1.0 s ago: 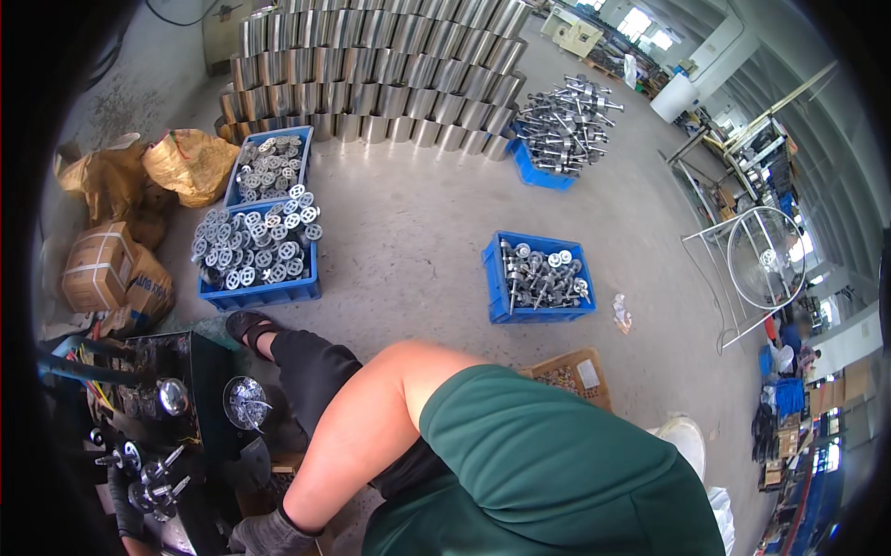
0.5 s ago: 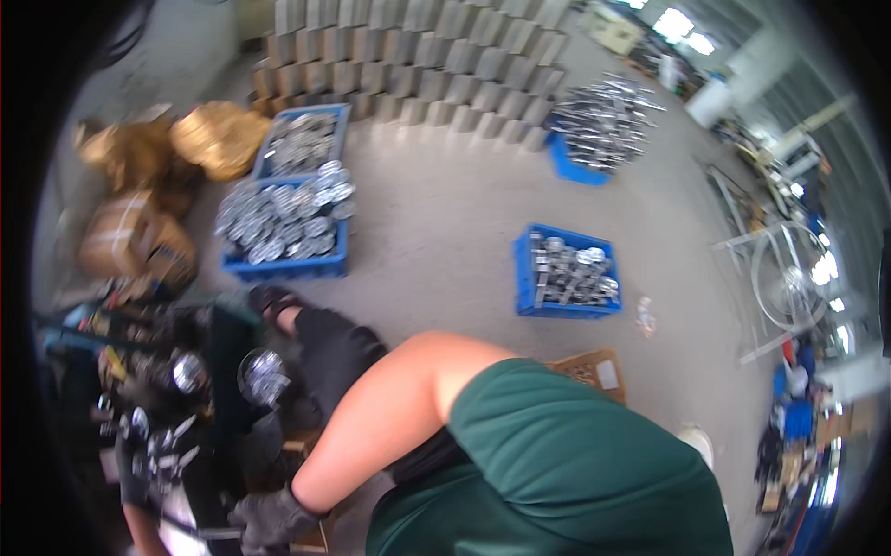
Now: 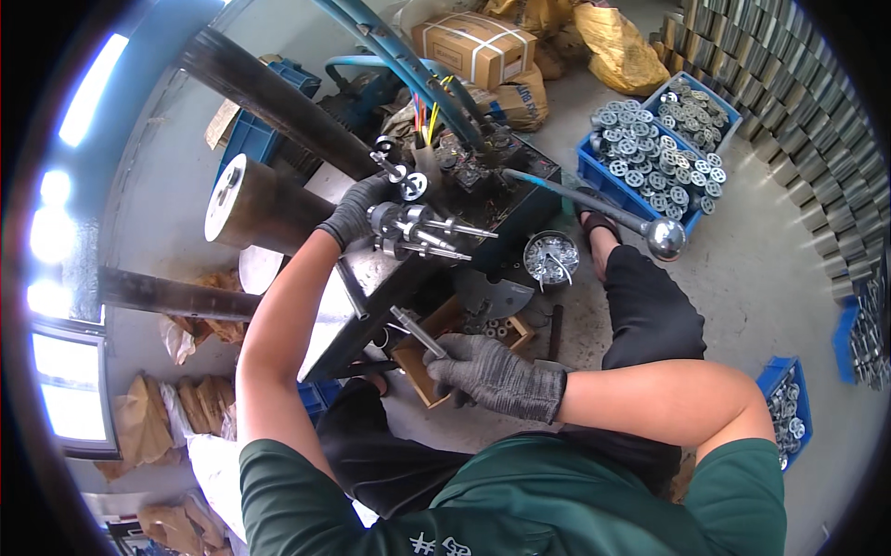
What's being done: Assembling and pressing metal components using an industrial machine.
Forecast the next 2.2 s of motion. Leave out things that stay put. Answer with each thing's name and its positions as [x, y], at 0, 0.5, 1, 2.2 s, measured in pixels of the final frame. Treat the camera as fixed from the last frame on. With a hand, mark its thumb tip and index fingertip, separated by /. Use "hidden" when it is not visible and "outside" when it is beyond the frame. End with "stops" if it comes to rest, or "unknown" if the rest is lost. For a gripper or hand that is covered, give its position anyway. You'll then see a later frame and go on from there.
left hand: [398, 173]/[409, 176] [394, 177]/[403, 178] [398, 165]/[406, 168] [353, 330]/[369, 307]

